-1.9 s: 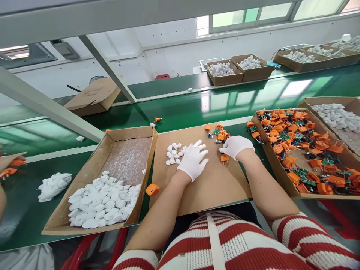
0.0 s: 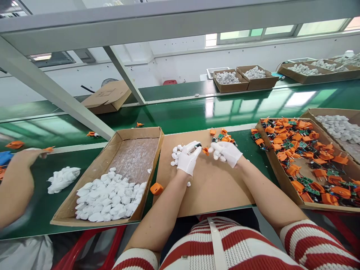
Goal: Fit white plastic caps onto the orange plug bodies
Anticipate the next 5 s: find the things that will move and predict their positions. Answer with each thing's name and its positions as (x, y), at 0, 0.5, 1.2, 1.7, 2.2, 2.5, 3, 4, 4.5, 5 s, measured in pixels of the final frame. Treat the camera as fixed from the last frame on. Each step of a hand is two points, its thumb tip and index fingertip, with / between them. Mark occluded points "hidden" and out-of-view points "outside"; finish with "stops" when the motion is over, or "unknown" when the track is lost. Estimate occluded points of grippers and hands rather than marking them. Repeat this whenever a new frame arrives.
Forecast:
left hand: (201, 147)/(200, 143) (199, 147)/(198, 141) (197, 146)/(197, 142) (196, 144)/(199, 143) (200, 146)/(203, 142) (203, 147)/(207, 145) (209, 150)/(211, 147) (206, 148)/(208, 145) (202, 148)/(204, 148) (208, 151)/(210, 153)
right hand: (210, 144)/(209, 151) (203, 154)/(203, 154) (211, 146)/(206, 140) (213, 143)/(208, 141) (214, 141)/(209, 136) (213, 143)/(210, 139) (209, 147)/(205, 144) (208, 150)/(203, 141) (206, 150)/(203, 139) (207, 151)/(204, 147)

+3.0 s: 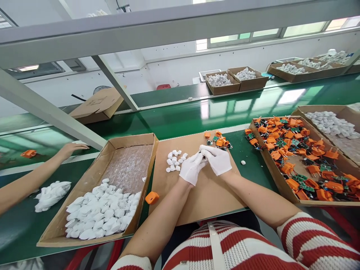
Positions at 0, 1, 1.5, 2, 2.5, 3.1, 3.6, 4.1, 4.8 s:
left hand: (204, 154)/(206, 150) (200, 152)/(202, 149) (197, 152)/(199, 152) (202, 156)/(204, 156) (199, 153)/(202, 149) (199, 157)/(203, 159) (200, 160)/(203, 164) (198, 157)/(204, 158) (200, 157)/(204, 156)
right hand: (204, 151)/(200, 147) (202, 155)/(197, 145) (200, 154)/(197, 143) (201, 155)/(198, 151) (201, 155)/(194, 150) (198, 162)/(192, 154) (198, 163)/(195, 154) (198, 163)/(195, 146) (201, 156)/(195, 154)

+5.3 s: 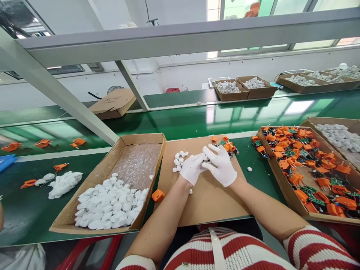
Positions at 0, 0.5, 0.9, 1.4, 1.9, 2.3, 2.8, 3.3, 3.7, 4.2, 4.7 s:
orange plug body with circuit board: (206, 158) hidden hidden hidden hidden hidden hidden (207, 154) (205, 152) (204, 147) (206, 148)
right hand: (205, 162)/(202, 149) (208, 158)/(204, 150) (198, 169)/(203, 148) (201, 164)/(203, 151) (204, 162)/(201, 156) (205, 160)/(205, 150) (205, 164)/(202, 152) (208, 158)/(205, 151) (209, 157)/(205, 153) (207, 161)/(210, 144) (207, 162)/(206, 151)

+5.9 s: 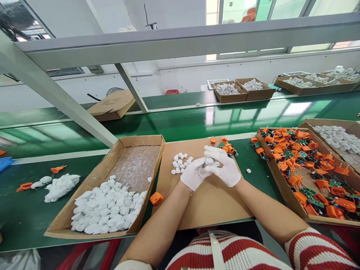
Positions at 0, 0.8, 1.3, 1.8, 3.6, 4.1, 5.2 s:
orange plug body with circuit board: (205, 164) hidden hidden hidden (126, 136) stops
white plastic cap: (209, 161) hidden hidden hidden (182, 134) stops
left hand: (206, 159)/(210, 161) (209, 159)/(210, 160) (210, 158)/(211, 160) (208, 157)/(211, 156) (187, 129)/(186, 130) (196, 162)/(198, 163) (201, 163)/(204, 154)
right hand: (205, 166)/(203, 153) (203, 166)/(200, 157) (205, 164)/(202, 157) (198, 170)/(205, 147) unknown

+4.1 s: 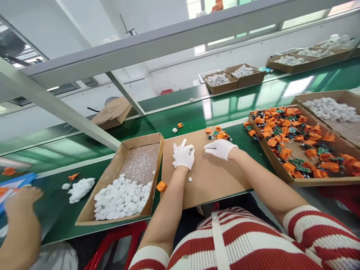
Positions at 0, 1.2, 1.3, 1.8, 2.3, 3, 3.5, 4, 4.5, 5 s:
orange plug body with circuit board: (208, 131) (208, 131) (208, 131) (208, 131) (207, 133) (206, 140) (208, 143) (211, 146) (209, 143) (210, 143)
left hand: (194, 151)/(196, 152) (196, 150)/(198, 142) (199, 152)/(201, 141) unknown
right hand: (206, 151)/(206, 152) (195, 145)/(191, 145) (198, 144)/(195, 143) (212, 137)/(211, 136) (208, 137)/(210, 140) (207, 148)/(211, 152) unknown

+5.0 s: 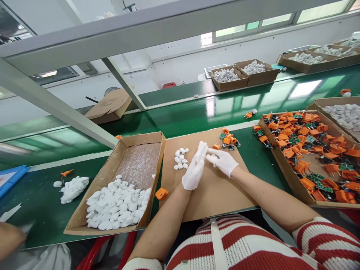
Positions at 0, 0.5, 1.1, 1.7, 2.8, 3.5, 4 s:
orange plug body with circuit board: (216, 148) (212, 148) (202, 154) (197, 150) hidden (206, 154) (210, 157)
left hand: (205, 158)/(209, 144) (200, 151)/(202, 146) (199, 150)/(204, 152) (206, 155)/(203, 150) unknown
right hand: (207, 156)/(206, 155) (209, 155)/(211, 152) (216, 145)/(209, 146) (215, 146)/(212, 142) (209, 152)/(206, 147) (213, 154)/(206, 147) (213, 152)/(205, 149)

